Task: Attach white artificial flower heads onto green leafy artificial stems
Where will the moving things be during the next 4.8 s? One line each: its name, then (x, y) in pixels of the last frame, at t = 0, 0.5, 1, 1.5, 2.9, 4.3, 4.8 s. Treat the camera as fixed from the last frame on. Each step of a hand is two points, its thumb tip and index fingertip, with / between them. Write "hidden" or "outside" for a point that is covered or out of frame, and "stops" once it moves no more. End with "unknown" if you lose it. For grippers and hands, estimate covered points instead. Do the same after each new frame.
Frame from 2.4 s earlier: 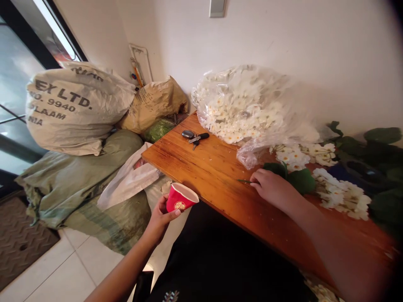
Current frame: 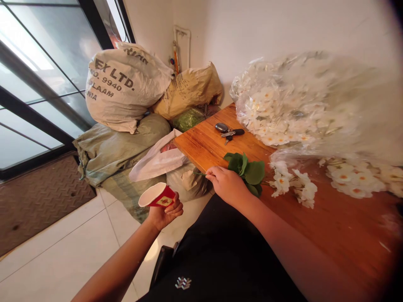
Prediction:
red paper cup: (157, 196) (164, 192) (157, 189) (152, 186) (197, 165) (201, 160) (207, 164)
green leafy artificial stem: (246, 171) (247, 171) (249, 172) (249, 173) (251, 179) stops
left hand: (174, 197)/(174, 202) (173, 196)/(176, 201) (160, 193)/(164, 199) (162, 193)/(161, 197) (134, 171)/(140, 193) (163, 184)/(160, 181) (215, 179)/(206, 150)
right hand: (209, 175)/(208, 177) (213, 178)/(209, 178) (213, 178)/(211, 179) (213, 179)/(210, 178) (210, 170)/(212, 176) (215, 167)/(215, 172) (230, 177)/(220, 172)

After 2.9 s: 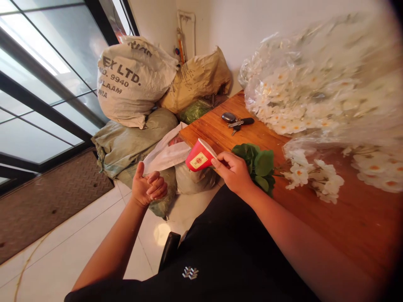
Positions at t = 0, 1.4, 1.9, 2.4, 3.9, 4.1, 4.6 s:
red paper cup: (200, 156) (204, 150) (207, 154) (293, 161) (294, 158) stops
left hand: (141, 163)/(147, 183) (169, 175)/(167, 173) (218, 170)/(209, 140) (187, 119)/(210, 144) (191, 137)/(200, 150) (214, 124)/(220, 136) (229, 113)/(234, 126)
right hand: (214, 161)/(216, 166) (219, 157)/(219, 163) (233, 167)/(222, 162) (336, 186)/(331, 179) (311, 181)/(315, 174) (314, 181)/(319, 175) (320, 182)/(320, 176)

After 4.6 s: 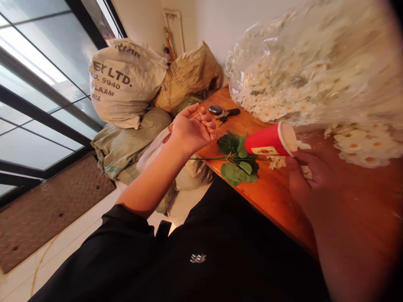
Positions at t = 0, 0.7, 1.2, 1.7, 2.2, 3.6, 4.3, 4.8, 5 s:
red paper cup: (272, 140) (267, 138) (248, 101) (247, 113) (250, 115) stops
green leafy artificial stem: (237, 159) (237, 159) (237, 159) (237, 159) (247, 172) (328, 178) (324, 171) (335, 167) (324, 171)
white artificial flower cluster: (289, 153) (289, 153) (289, 153) (283, 144) (298, 149) outside outside outside outside
left hand: (203, 103)/(207, 115) (266, 158)/(274, 124) (261, 115)/(257, 98) (259, 122)/(249, 112) (265, 164)/(255, 155) (354, 175)/(347, 171) (364, 164)/(339, 162) (364, 148)/(344, 151) (352, 154)/(351, 155)
right hand: (290, 161)/(289, 155) (302, 156)/(297, 147) (338, 150)/(344, 133) (292, 156)/(293, 151) (309, 157)/(316, 162) outside outside outside outside

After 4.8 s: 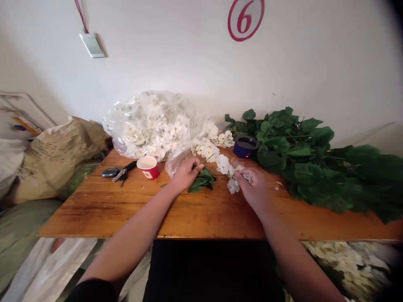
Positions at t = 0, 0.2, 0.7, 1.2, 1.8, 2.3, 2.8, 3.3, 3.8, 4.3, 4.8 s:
green leafy artificial stem: (202, 180) (202, 184) (199, 186) stops
white artificial flower cluster: (232, 174) (232, 174) (226, 165) stops
white artificial flower sprig: hidden hidden hidden hidden (217, 159) (199, 164) (200, 163) (202, 158) (201, 160) (198, 164) (207, 158)
left hand: (202, 165)/(200, 169) (203, 169)/(204, 168) (204, 174)/(203, 175) (207, 176)/(208, 177) (206, 174)/(203, 168) (200, 170)/(204, 168) (200, 172)/(202, 169) (205, 169)/(199, 170) (200, 168)/(197, 170) (200, 170)/(200, 171) (206, 171)/(198, 172)
right hand: (237, 174)/(237, 175) (239, 170)/(240, 165) (216, 156)/(216, 158) (217, 146)/(218, 149) (219, 155)/(226, 159) (209, 157)/(208, 158) (199, 176)/(195, 149) (208, 160)/(200, 160) (201, 167)/(198, 157) (205, 167)/(198, 163) (210, 160)/(208, 161)

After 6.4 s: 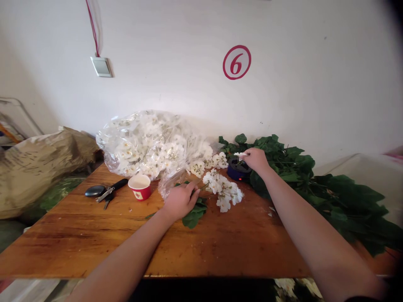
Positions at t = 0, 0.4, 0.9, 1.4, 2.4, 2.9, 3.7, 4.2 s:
white artificial flower sprig: (241, 156) (241, 154) (239, 155) (223, 174) (222, 177) (222, 178) (219, 179) (218, 181)
right hand: (241, 156)/(242, 158) (240, 154)/(241, 156) (238, 155)/(240, 158) (224, 175)/(226, 175) (224, 178)/(225, 179) (224, 178)/(224, 179) (216, 186)/(226, 182) (213, 185)/(223, 186)

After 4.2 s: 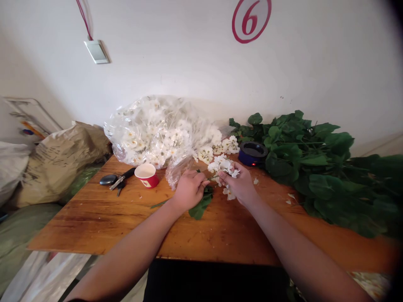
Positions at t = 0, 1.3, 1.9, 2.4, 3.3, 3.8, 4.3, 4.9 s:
green leafy artificial stem: (201, 202) (196, 196) (198, 195) (199, 195) (202, 193) (199, 203) stops
white artificial flower sprig: (226, 168) (241, 198) (244, 152) (252, 158) (240, 165) (207, 186) (203, 182) (202, 183)
left hand: (207, 181)/(204, 186) (202, 181)/(201, 179) (200, 182)/(196, 180) (203, 189)/(202, 181) (204, 180)/(204, 181) (204, 185)/(204, 187) unknown
right hand: (220, 172)/(232, 173) (229, 170)/(227, 161) (251, 157)/(253, 149) (265, 150)/(265, 151) (251, 155)/(249, 159) (214, 173)/(214, 177) (215, 177)/(212, 175) (207, 194)/(200, 169)

